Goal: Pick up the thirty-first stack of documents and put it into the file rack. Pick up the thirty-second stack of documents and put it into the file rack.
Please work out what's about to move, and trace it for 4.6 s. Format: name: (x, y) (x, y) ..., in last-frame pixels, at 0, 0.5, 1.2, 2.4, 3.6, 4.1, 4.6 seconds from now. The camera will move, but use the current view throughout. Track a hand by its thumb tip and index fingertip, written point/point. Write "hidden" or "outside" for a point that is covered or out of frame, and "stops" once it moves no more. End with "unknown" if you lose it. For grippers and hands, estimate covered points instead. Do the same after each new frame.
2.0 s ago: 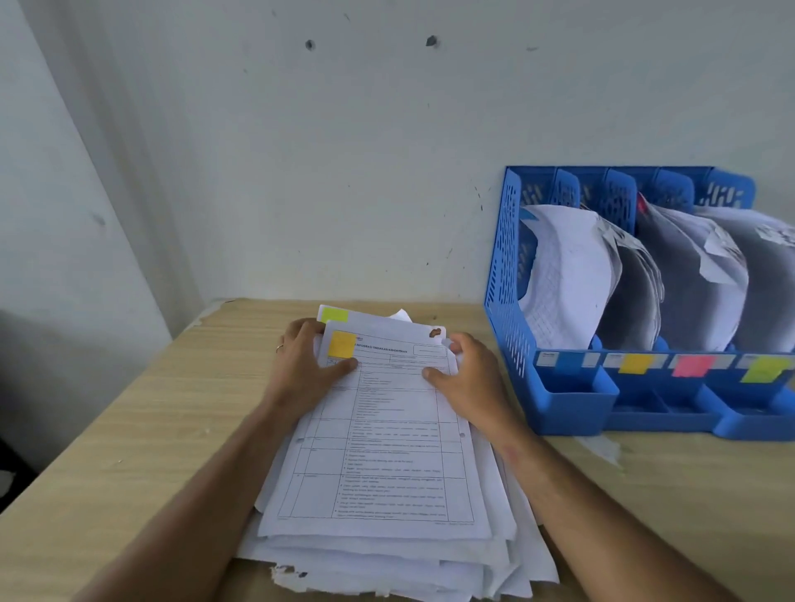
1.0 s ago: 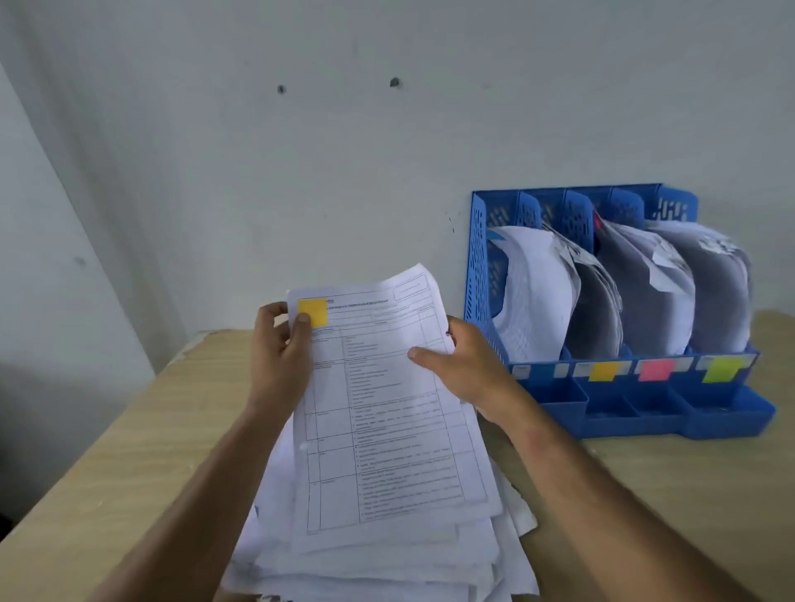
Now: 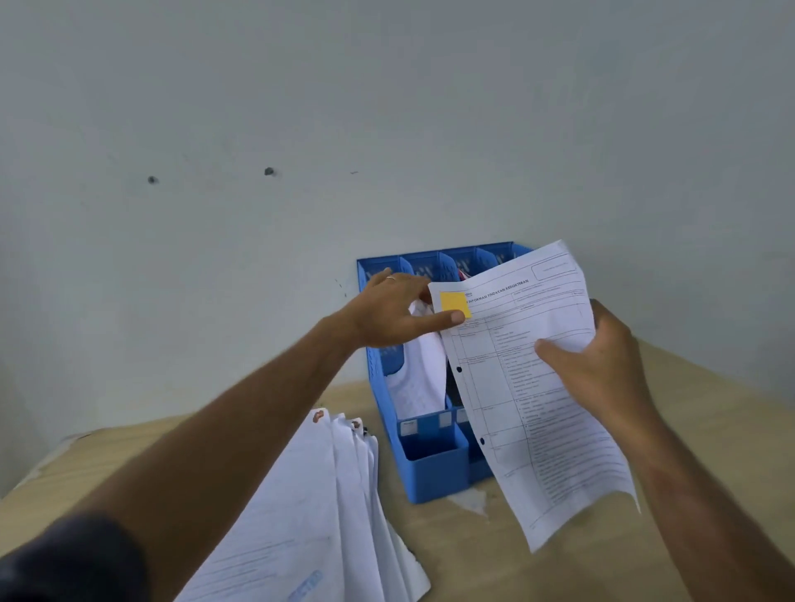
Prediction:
printed form with orange sticky note: (528, 385) (518, 387) (487, 331) (458, 322) (461, 359) stops
left hand: (459, 310)/(440, 308) (467, 329)/(459, 326) (463, 302)/(440, 319) (447, 261)/(441, 262) (361, 304)/(364, 306) (232, 465)/(195, 431) (226, 434)/(215, 444)
right hand: (540, 342)/(550, 316) (537, 343)/(547, 305) (523, 278)/(519, 255) (486, 348)/(490, 356) (386, 362)/(411, 389) (304, 438)/(321, 417) (320, 419)/(319, 419)

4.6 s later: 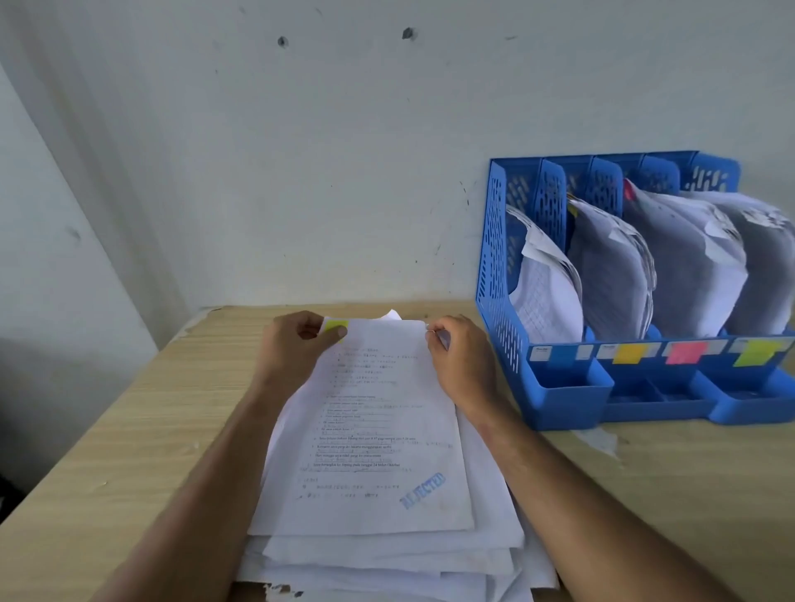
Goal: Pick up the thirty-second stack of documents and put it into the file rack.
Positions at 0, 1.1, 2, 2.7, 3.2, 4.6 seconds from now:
stamped document with green note and brown corner mark: (370, 422) (429, 347) (780, 327) outside outside (732, 235)
left hand: (343, 328)/(333, 335) (361, 238)/(369, 210) (779, 194)/(728, 225) (753, 231)/(696, 236) outside/(749, 130) (748, 138)/(737, 102)
right hand: (432, 329)/(431, 330) (484, 316)/(466, 296) outside outside outside (777, 284)/(775, 292)

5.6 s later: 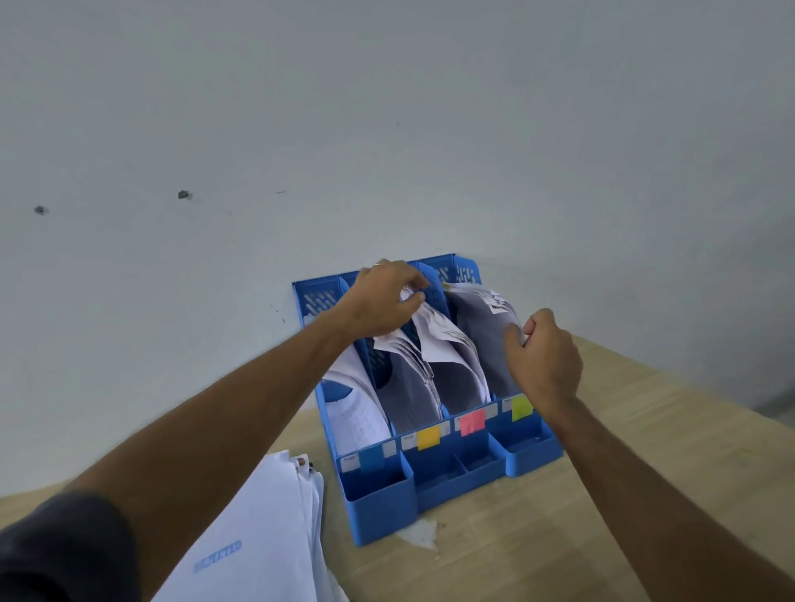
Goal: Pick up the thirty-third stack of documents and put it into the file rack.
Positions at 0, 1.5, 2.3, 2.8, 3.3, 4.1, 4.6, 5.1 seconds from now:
REJECTED document with pink sticky note: (242, 546) (242, 546) outside (110, 587) (342, 440) (475, 364) (477, 328) (440, 316)
left hand: (421, 292)/(426, 286) (159, 528)/(133, 510) (126, 493)/(117, 498) (98, 419)/(89, 427) (265, 318)/(262, 316) (420, 328)/(399, 347) (460, 324)/(446, 306) (456, 312)/(420, 242)
right hand: (517, 326)/(530, 336) (243, 493)/(256, 466) (234, 464)/(251, 441) (246, 425)/(248, 407) (396, 401)/(386, 378) (503, 344)/(498, 337) (519, 293)/(510, 286) (466, 322)/(474, 299)

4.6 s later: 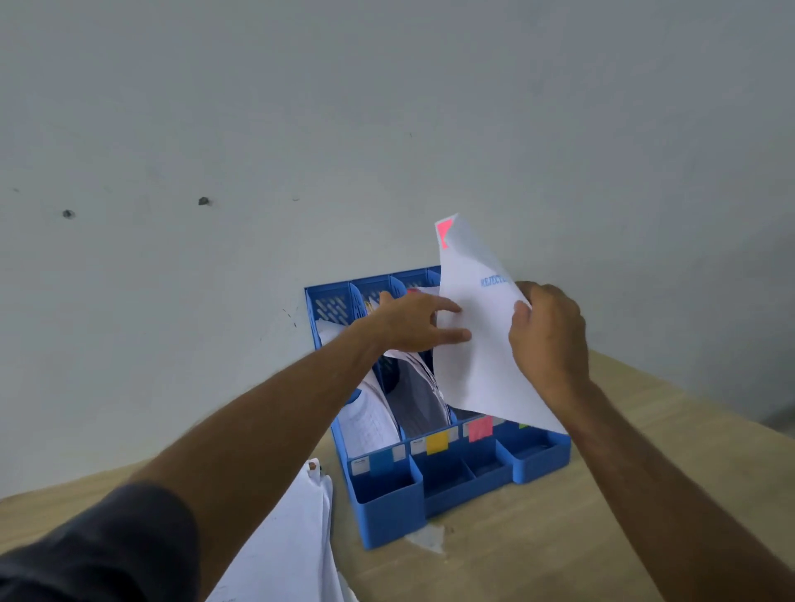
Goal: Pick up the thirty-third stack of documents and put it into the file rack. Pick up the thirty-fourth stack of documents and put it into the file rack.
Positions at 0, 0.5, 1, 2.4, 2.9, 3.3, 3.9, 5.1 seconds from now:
REJECTED document with pink sticky note: (487, 335) (451, 324) (451, 337) (462, 357) (459, 371) stops
document with green note and blue ink blot: (280, 546) (280, 546) (280, 546) (280, 546) (280, 546) (280, 546) outside (163, 540)
left hand: (470, 332)/(456, 314) (466, 319)/(431, 251) (428, 303)/(426, 255) (434, 305)/(436, 295) (384, 312)/(395, 311) (218, 438)/(224, 438) (186, 527)/(174, 509) (120, 403)/(132, 392)
right hand: (528, 302)/(519, 295) (476, 330)/(483, 307) (480, 360)/(486, 352) (492, 354)/(504, 358) (408, 361)/(434, 384) (234, 461)/(261, 456) (265, 496)/(271, 489) (292, 388)/(319, 416)

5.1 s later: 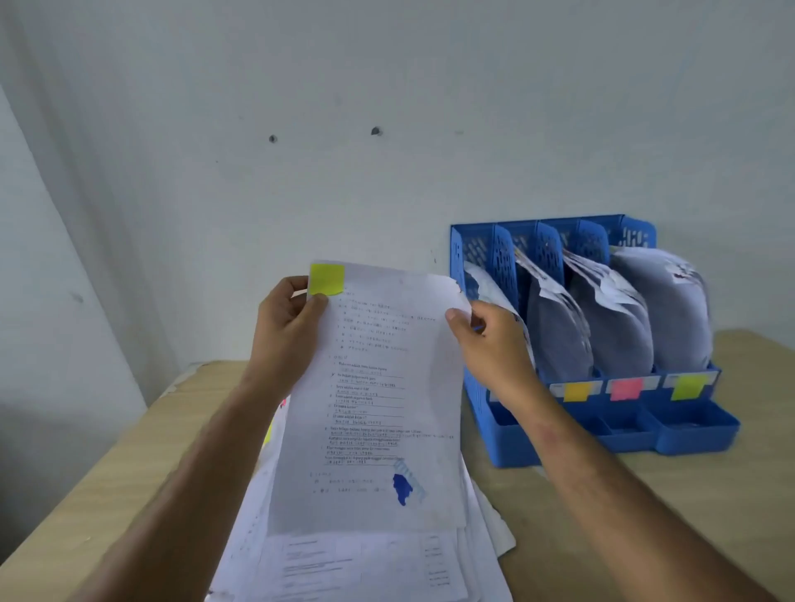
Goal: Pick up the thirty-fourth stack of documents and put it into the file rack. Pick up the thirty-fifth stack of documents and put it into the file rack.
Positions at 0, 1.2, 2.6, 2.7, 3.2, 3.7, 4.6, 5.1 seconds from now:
document with green note and blue ink blot: (376, 397) (709, 322) (658, 267) (652, 271) (661, 311) (653, 311) (664, 305) (664, 305)
printed table sheet with orange sticky note: (360, 565) (360, 565) (360, 565) (360, 565) (360, 565) (360, 565) (360, 565) (353, 493)
left hand: (318, 297)/(326, 290) (704, 301)/(687, 300) (683, 230)/(650, 145) (680, 226)/(675, 133) (681, 261)/(654, 251) (638, 264)/(637, 240) (336, 416)/(323, 386) (332, 425)/(298, 372)
right hand: (450, 311)/(475, 339) (751, 328)/(729, 310) (684, 325)/(684, 318) (665, 333)/(671, 329) (695, 303)/(730, 319) (689, 309)/(711, 308) (379, 400)/(395, 374) (410, 395)/(409, 398)

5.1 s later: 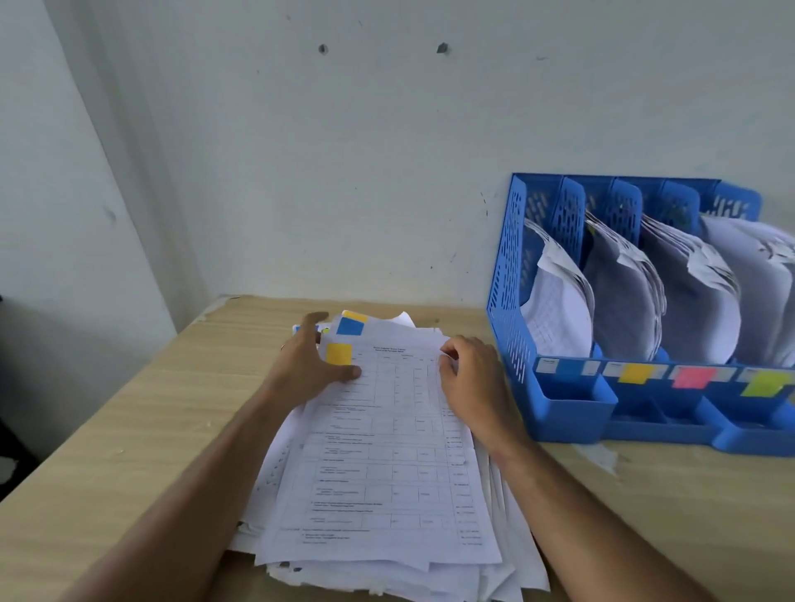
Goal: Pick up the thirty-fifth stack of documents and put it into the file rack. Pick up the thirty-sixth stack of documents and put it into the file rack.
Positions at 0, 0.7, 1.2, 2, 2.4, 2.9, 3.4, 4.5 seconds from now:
printed table sheet with orange sticky note: (383, 447) (379, 394) (488, 329) (673, 297) (706, 266) (652, 268) (642, 271) (626, 288)
left hand: (361, 374)/(328, 316) (352, 298)/(347, 305) (390, 206)/(382, 220) (627, 242)/(606, 246) (662, 282)/(597, 286) (655, 245)/(630, 177) (661, 211)/(637, 174) (456, 242)/(461, 247)
right hand: (444, 354)/(443, 357) (464, 297)/(462, 300) (515, 301)/(512, 273) (705, 283)/(710, 264) (788, 235)/(772, 237) (702, 288)/(698, 266) (675, 307)/(677, 291) (489, 313)/(507, 338)

